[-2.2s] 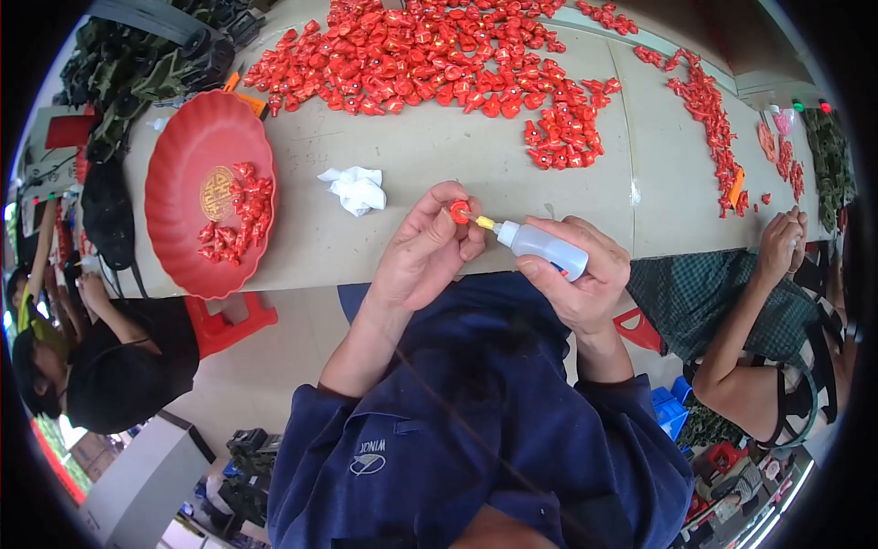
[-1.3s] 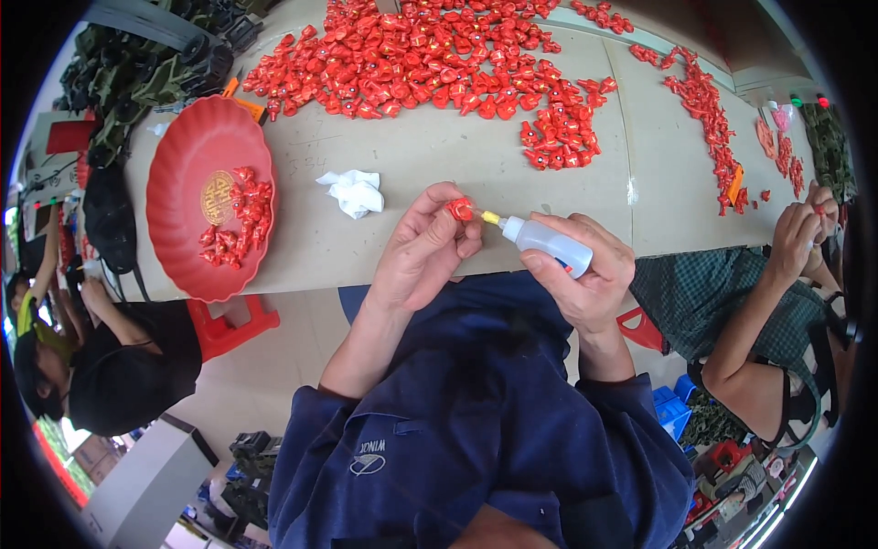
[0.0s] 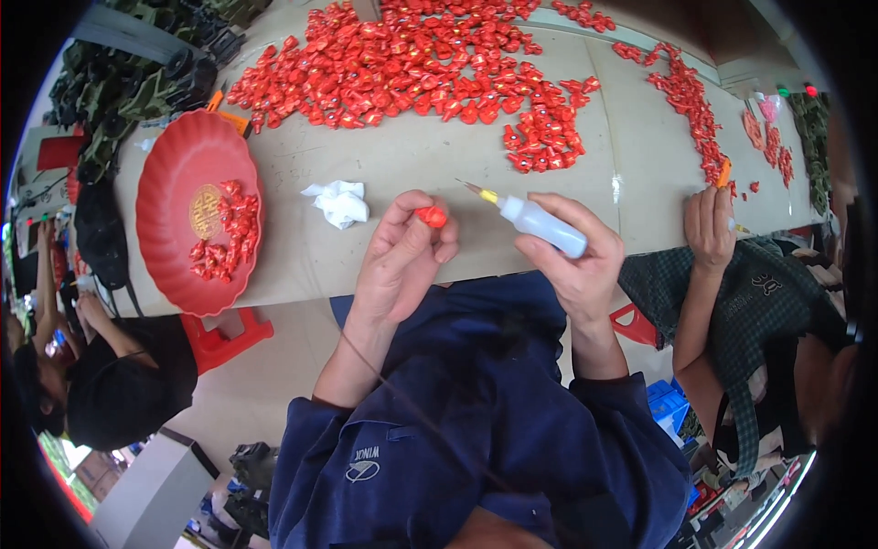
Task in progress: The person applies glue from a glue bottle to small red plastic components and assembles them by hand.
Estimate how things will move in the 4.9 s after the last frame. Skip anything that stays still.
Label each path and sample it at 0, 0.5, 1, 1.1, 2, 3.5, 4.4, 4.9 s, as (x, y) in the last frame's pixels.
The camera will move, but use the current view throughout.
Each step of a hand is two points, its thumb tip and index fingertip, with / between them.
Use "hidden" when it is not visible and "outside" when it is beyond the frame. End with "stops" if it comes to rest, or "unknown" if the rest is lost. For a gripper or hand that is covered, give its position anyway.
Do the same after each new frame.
translucent glue bottle with yellow nozzle: (543, 226) (504, 185) stops
red plastic tapered component: (432, 217) (443, 233) (452, 238) (453, 236) (482, 243) (491, 270) (483, 266) (481, 264)
small red plastic component: hidden hidden (529, 44) (542, 47) (523, 242) (505, 270) (497, 264) (496, 263)
left hand: (421, 225)/(427, 204) (428, 236)/(440, 219) (435, 239)/(449, 224) (435, 239)/(452, 224) (470, 248)/(479, 228) (486, 274)/(489, 261) (478, 269)/(480, 254) (477, 267)/(479, 253)
right hand: (519, 240)/(535, 199) (509, 207)/(527, 170) (540, 47)/(541, 37) (552, 52)/(554, 43) (526, 252)/(520, 227) (504, 276)/(511, 256) (495, 273)/(501, 252) (493, 271)/(500, 250)

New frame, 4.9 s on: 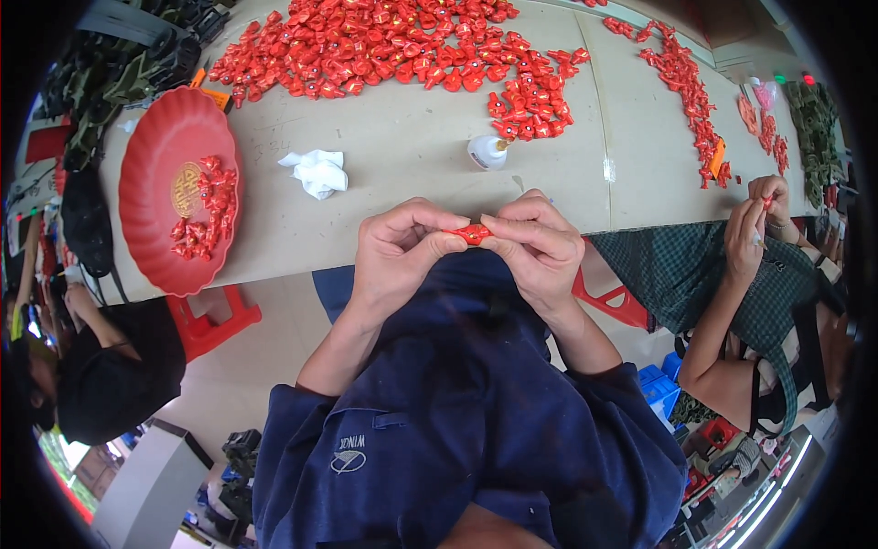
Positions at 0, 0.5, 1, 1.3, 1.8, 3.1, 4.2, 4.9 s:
translucent glue bottle with yellow nozzle: (487, 151) (487, 151) (487, 151) (487, 151) (487, 151) (530, 232) (525, 246) (523, 239)
red plastic tapered component: (465, 235) (468, 246) (476, 257) (471, 253) (241, 190) hidden hidden hidden
small red plastic component: (480, 233) (481, 245) (487, 256) (482, 254) (250, 184) hidden hidden hidden
left hand: (460, 238)/(462, 223) (461, 249)/(464, 235) (465, 260)/(470, 250) (461, 254)/(465, 246) (241, 207)/(234, 194) (431, 229)/(421, 204) (430, 218)/(420, 197) (431, 219)/(416, 194)
right hand: (478, 242)/(484, 219) (480, 251)/(485, 232) (485, 262)/(493, 247) (480, 262)/(487, 244) (508, 198)/(538, 155) (507, 245)/(523, 193) (503, 260)/(514, 213) (500, 252)/(516, 207)

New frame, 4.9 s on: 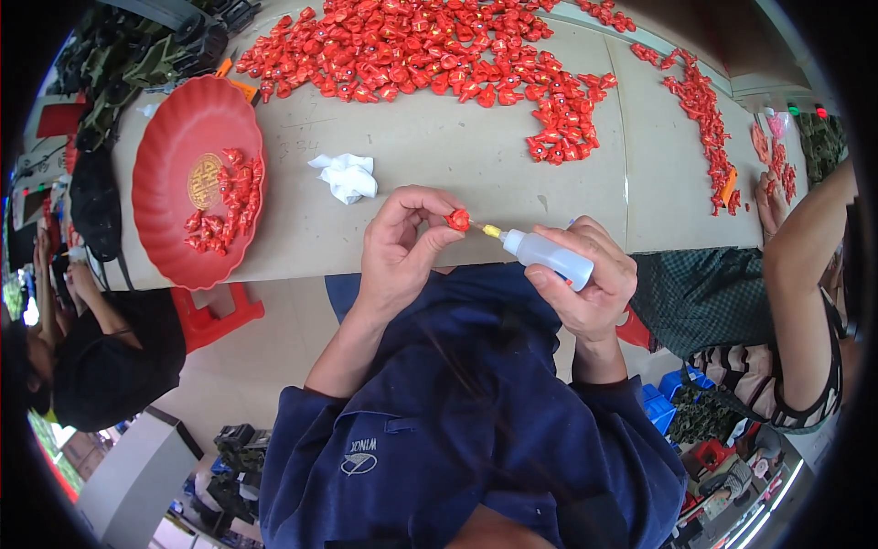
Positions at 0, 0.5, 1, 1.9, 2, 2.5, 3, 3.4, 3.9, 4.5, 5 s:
translucent glue bottle with yellow nozzle: (550, 258) (549, 258) (566, 245) (533, 174) stops
red plastic tapered component: (458, 220) (454, 218) (454, 215) (450, 230) (452, 231) (471, 231) (496, 238) (495, 243) (498, 242) (501, 248) (498, 258)
small red plastic component: hidden hidden hidden hidden hidden (583, 166) (524, 238) (514, 245) (516, 241) (517, 245) (510, 255)
left hand: (458, 231)/(446, 206) (454, 227)/(443, 208) (455, 226)/(444, 206) (438, 237)/(438, 218) (437, 238)/(440, 220) (451, 239)/(459, 219) (482, 248)/(488, 235) (488, 252)/(493, 230) (489, 249)/(494, 229) (492, 251)/(496, 234) (485, 259)/(492, 243)
right hand: (525, 269)/(544, 227) (522, 269)/(541, 229) (533, 257)/(551, 215) (593, 83)/(594, 71) (574, 48)/(574, 39) (592, 175)/(589, 158) (541, 248)/(535, 234) (529, 242)/(529, 236) (523, 243)/(518, 239) (524, 247)/(526, 229) (503, 264)/(513, 246)

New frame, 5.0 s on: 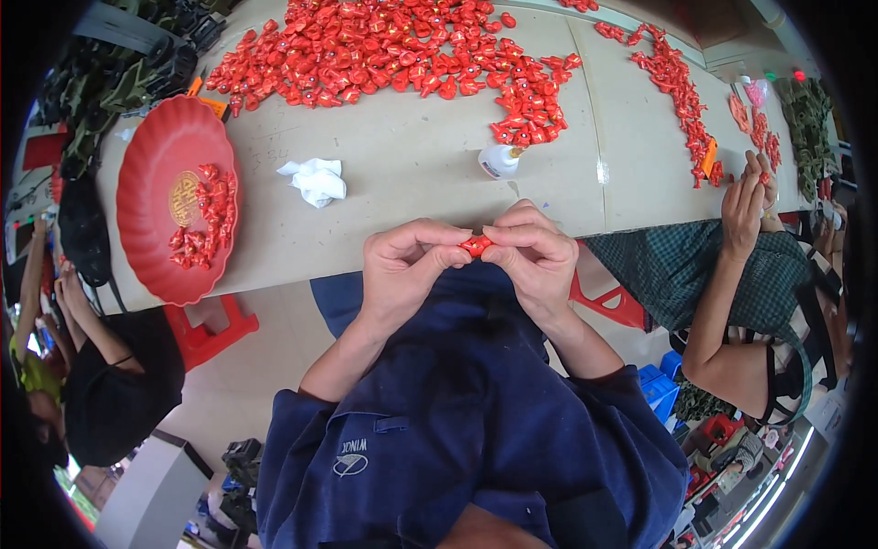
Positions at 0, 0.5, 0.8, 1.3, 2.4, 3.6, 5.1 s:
translucent glue bottle with yellow nozzle: (499, 161) (499, 161) (499, 161) (499, 161) (499, 161) (504, 163) (527, 238)
small red plastic component: (484, 243) (480, 243) (466, 248) (474, 243) (484, 244) hidden hidden
left hand: (459, 250)/(464, 233) (454, 247)/(459, 231) (446, 252)/(445, 236) (454, 247)/(453, 231) unknown
right hand: (479, 253)/(485, 234) (482, 248)/(484, 231) (469, 252)/(474, 237) (478, 250)/(483, 231) (481, 254)/(486, 233) (496, 179)/(509, 151) (493, 262)/(510, 208)

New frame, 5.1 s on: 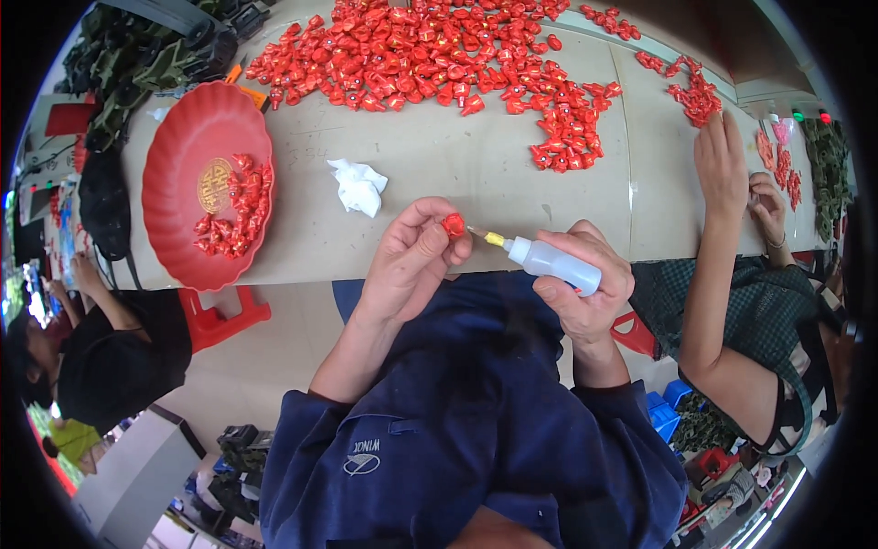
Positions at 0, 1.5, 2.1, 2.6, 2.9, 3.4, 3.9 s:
translucent glue bottle with yellow nozzle: (557, 265) (552, 263) (550, 263) (545, 268) (554, 262) (532, 178) (531, 176)
right hand: (522, 283)/(543, 233) (520, 277)/(541, 232) (518, 276)/(541, 232) (519, 281)/(536, 236) (525, 278)/(543, 233) (522, 197)/(541, 165) (575, 50)/(571, 33)

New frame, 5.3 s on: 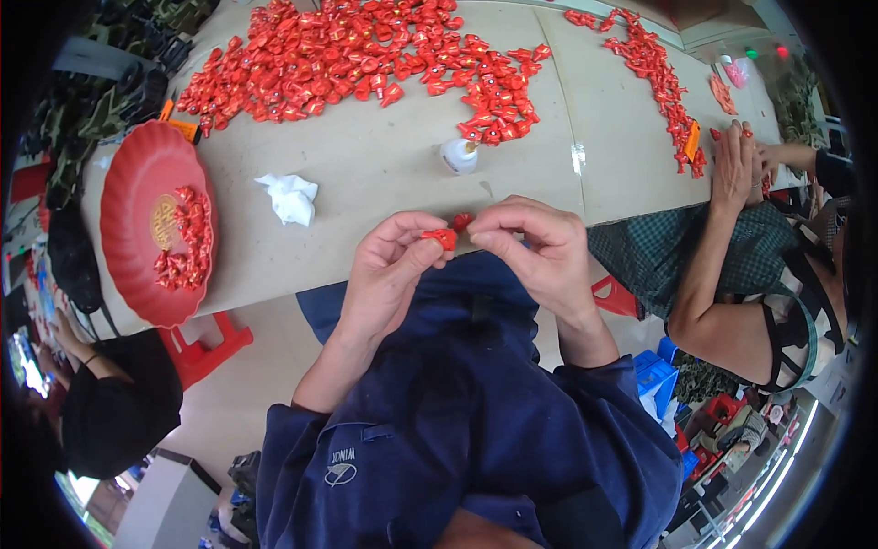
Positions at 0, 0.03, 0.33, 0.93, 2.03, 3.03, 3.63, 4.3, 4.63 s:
red plastic tapered component: (442, 239) (444, 236) (421, 222) (417, 238) (438, 248) (439, 257) (442, 256) (437, 271) (435, 268)
small red plastic component: (462, 221) (459, 221) (442, 205) (450, 225) (471, 229) (452, 259) (457, 254) (450, 267) (447, 265)
left hand: (427, 240)/(437, 222) (428, 236)/(438, 219) (407, 226)/(416, 207) (406, 242)/(413, 224) (420, 248)/(434, 230) (430, 257)/(439, 241) (433, 266)/(434, 244) (432, 276)/(432, 262) (429, 273)/(429, 258)
right hand: (490, 230)/(482, 222) (483, 227)/(477, 220) (494, 207)/(494, 194) (464, 235)/(456, 218) (485, 231)/(480, 214) (473, 263)/(466, 248) (466, 261)/(464, 239) (453, 275)/(457, 255) (450, 273)/(452, 253)

